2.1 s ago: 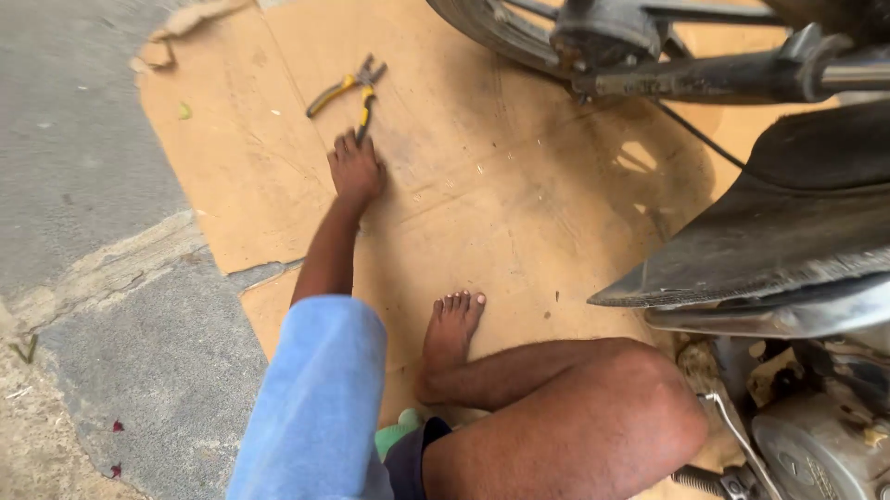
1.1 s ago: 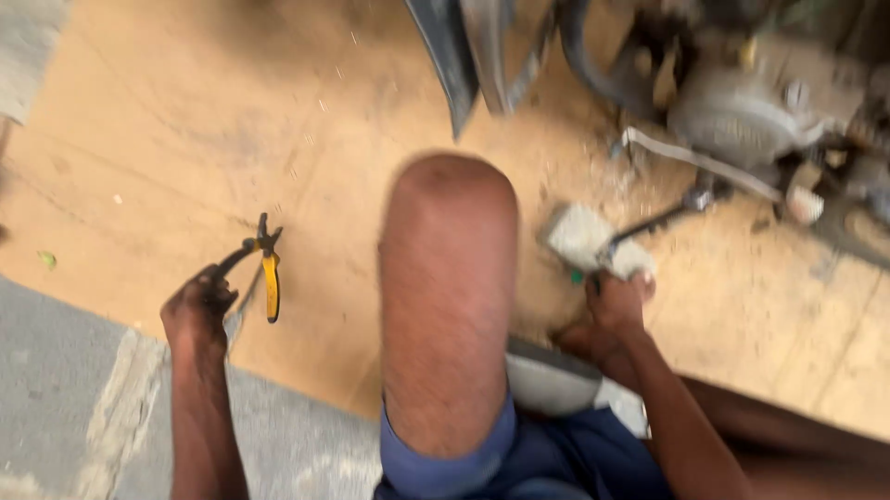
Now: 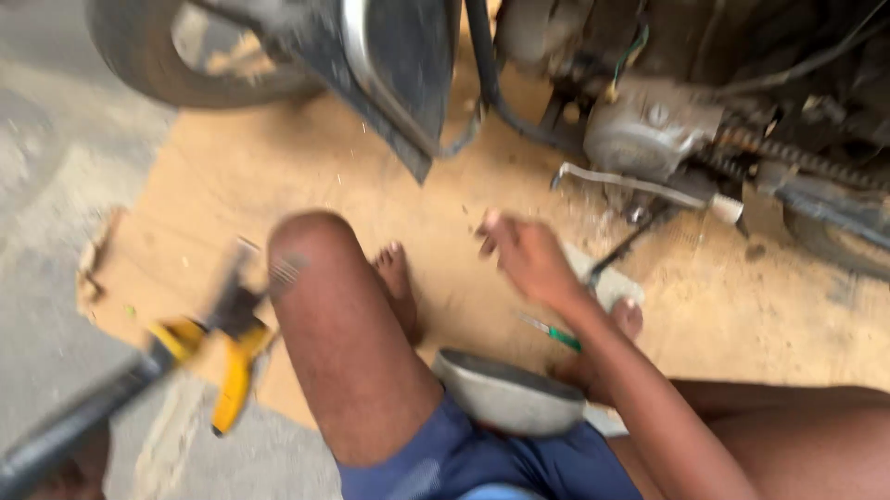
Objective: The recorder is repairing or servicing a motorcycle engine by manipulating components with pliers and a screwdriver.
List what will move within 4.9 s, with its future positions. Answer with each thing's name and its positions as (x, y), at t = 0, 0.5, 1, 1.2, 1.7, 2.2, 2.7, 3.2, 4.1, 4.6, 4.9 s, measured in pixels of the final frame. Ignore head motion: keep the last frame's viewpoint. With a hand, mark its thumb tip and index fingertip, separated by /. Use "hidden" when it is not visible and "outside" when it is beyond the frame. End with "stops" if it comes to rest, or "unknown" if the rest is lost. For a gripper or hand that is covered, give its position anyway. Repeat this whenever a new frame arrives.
yellow and black pliers: (202, 347) (553, 346) (563, 198) (584, 180) (586, 109) (584, 74) (599, 65) (607, 61) (597, 81) (580, 72) (588, 67)
left hand: (129, 496)/(149, 475) (485, 238)/(518, 242) (645, 214)/(655, 178) (635, 265)/(635, 228) (572, 181)/(549, 153) (533, 178)/(535, 93) (568, 169)/(558, 86) (590, 172)/(595, 129) (554, 124)/(548, 98) (538, 135)/(520, 56) (558, 115)/(545, 47)
right hand: (486, 228)/(481, 245) (562, 314)/(479, 341) (690, 195)/(579, 205) (646, 173)/(589, 201) (583, 131)/(585, 142) (581, 79)/(568, 74) (579, 77)/(580, 82) (585, 58)/(593, 81) (585, 96)/(583, 83) (573, 91)/(573, 80) (591, 83)/(575, 65)

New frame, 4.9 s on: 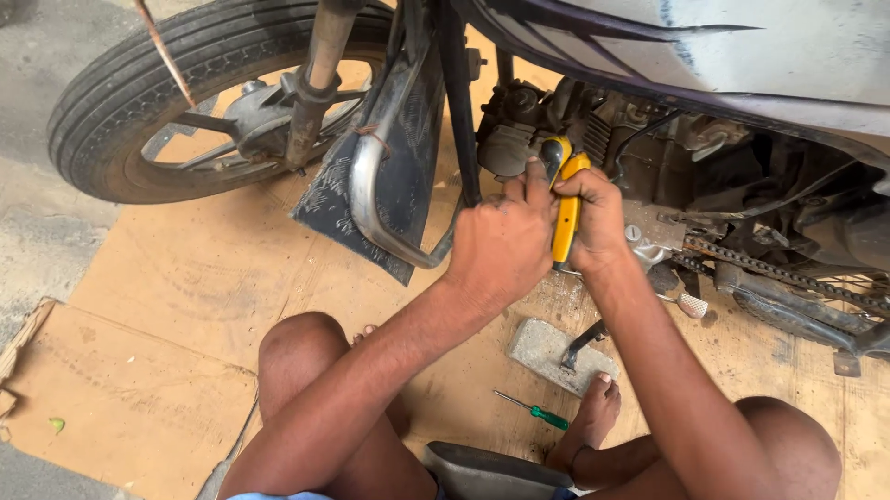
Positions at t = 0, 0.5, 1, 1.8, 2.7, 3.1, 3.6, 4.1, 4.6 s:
yellow and black pliers: (563, 178) (568, 165) (558, 170) (563, 173) (522, 218) (532, 215) (528, 209) (539, 200) (553, 183)
left hand: (536, 217)/(525, 158) (560, 221)/(553, 165) (558, 212)/(554, 161) (596, 247)/(575, 163) (561, 203)/(533, 176) (501, 250)/(471, 228) (497, 265)/(487, 248) (495, 217)/(477, 212) (554, 152)/(550, 137)
right hand: (562, 183)/(548, 166) (562, 189)/(548, 160) (547, 191)/(535, 174) (584, 153)/(569, 163) (517, 204)/(501, 189) (520, 211)/(581, 178) (505, 214)/(496, 220) (522, 199)/(521, 202) (527, 207)/(526, 198)

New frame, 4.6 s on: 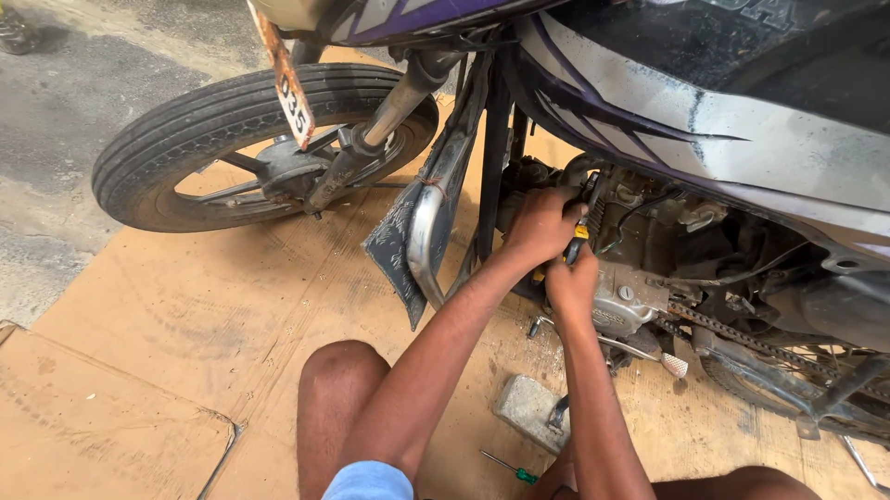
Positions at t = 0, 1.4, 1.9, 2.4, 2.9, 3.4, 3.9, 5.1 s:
left hand: (585, 207)/(580, 195) (602, 181)/(590, 177) (603, 180)/(590, 175) (605, 179)/(592, 175) (607, 178)/(596, 174) (604, 180)/(593, 180) (602, 180)/(591, 178) (602, 174)/(585, 165)
right hand: (554, 251)/(553, 244) (556, 239)/(584, 236) (553, 239)/(576, 247) (546, 245)/(555, 235) stops

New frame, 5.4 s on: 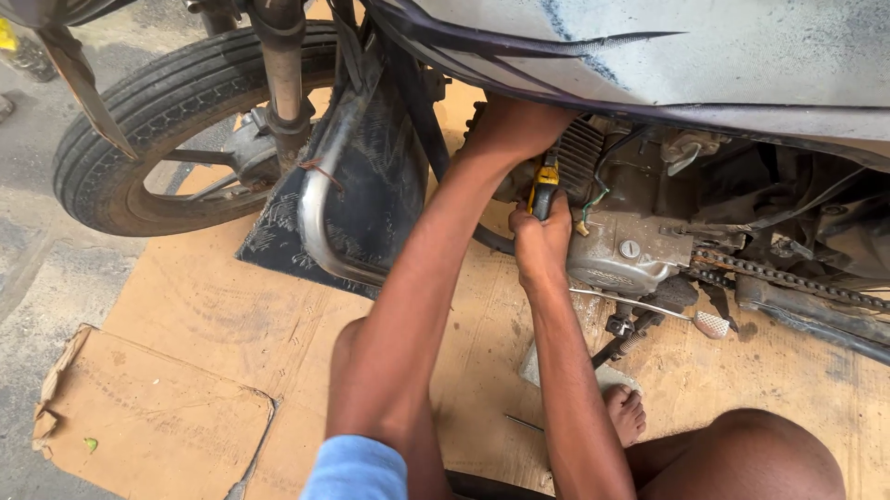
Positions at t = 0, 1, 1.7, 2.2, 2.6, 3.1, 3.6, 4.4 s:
yellow and black pliers: (545, 179) (539, 177) (529, 177) (535, 294) (517, 191) (520, 187) (548, 174) (556, 176)
left hand: (588, 97)/(579, 77) (571, 107)/(581, 95) (590, 83)/(595, 78) (581, 93)/(581, 79) (586, 110)/(585, 88) (576, 77)/(572, 63) (585, 76)/(582, 49) (601, 77)/(600, 52)
right hand: (520, 213)/(527, 196) (513, 214)/(520, 197) (505, 211)/(515, 190) (500, 210)/(504, 196) (493, 213)/(492, 204) (505, 215)/(498, 194) (526, 204)/(541, 196) (530, 201)/(553, 187)

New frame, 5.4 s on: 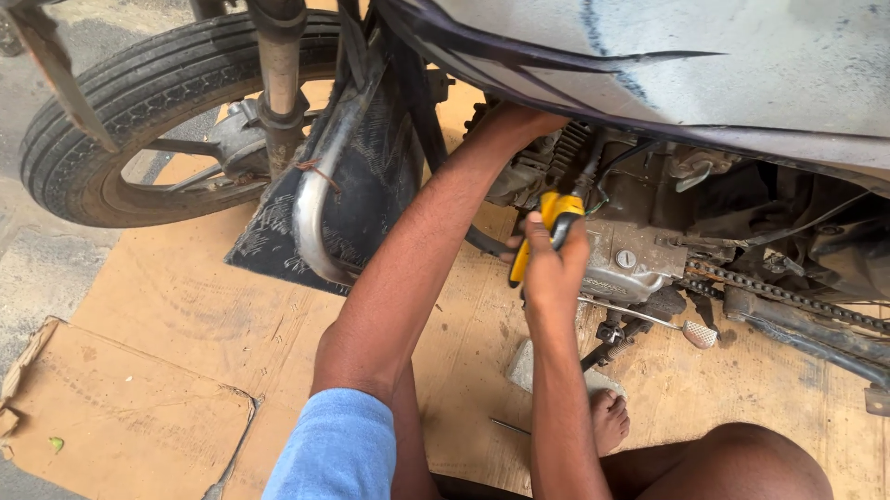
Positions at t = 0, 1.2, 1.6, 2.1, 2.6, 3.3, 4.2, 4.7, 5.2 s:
yellow and black pliers: (560, 211) (550, 209) (541, 206) (540, 207) (546, 211) (535, 225) (543, 221) stops
left hand: (596, 83)/(593, 76) (572, 154)/(554, 142) (565, 147)/(556, 137) (565, 143)/(557, 143) (567, 141)/(562, 143) (559, 132)/(557, 131) (563, 129)/(566, 130) stops
right hand: (531, 217)/(538, 207) (522, 234)/(547, 225) (507, 229)/(526, 219) (506, 236)/(520, 215) (519, 230)/(535, 213) (575, 230)/(585, 196) (596, 130)/(608, 111) (633, 138)/(641, 113) (623, 141)/(633, 120)

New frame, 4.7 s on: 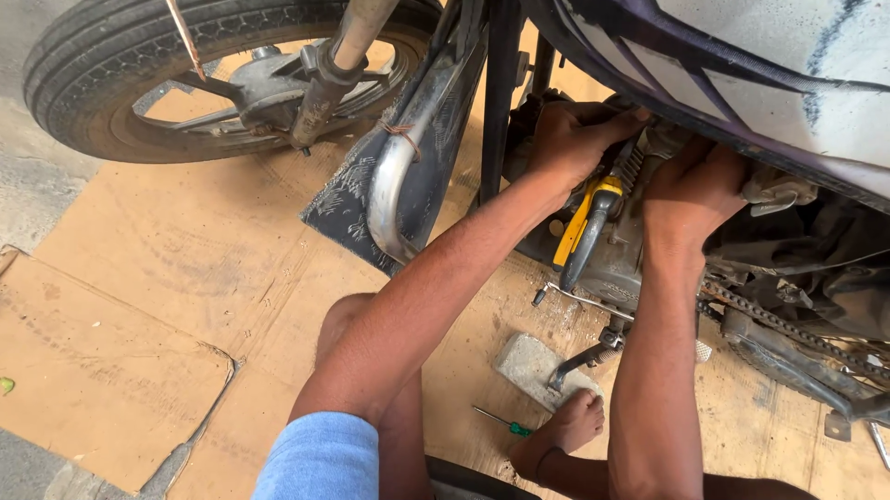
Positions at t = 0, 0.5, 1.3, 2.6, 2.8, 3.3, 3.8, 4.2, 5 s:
left hand: (640, 118)/(636, 122) (641, 123)/(636, 125) (640, 122)/(636, 122) (643, 122)/(634, 129) (639, 123)/(632, 123) (641, 126)/(632, 132) (641, 131)/(633, 124) (644, 139)/(633, 130) (665, 91)/(657, 58)
right hand: (700, 139)/(711, 116) (691, 139)/(705, 121) (702, 148)/(708, 126) (697, 145)/(704, 129) (697, 148)/(707, 125) (692, 148)/(708, 130) (674, 167)/(712, 151) (563, 234)/(613, 215) (569, 247)/(574, 218)

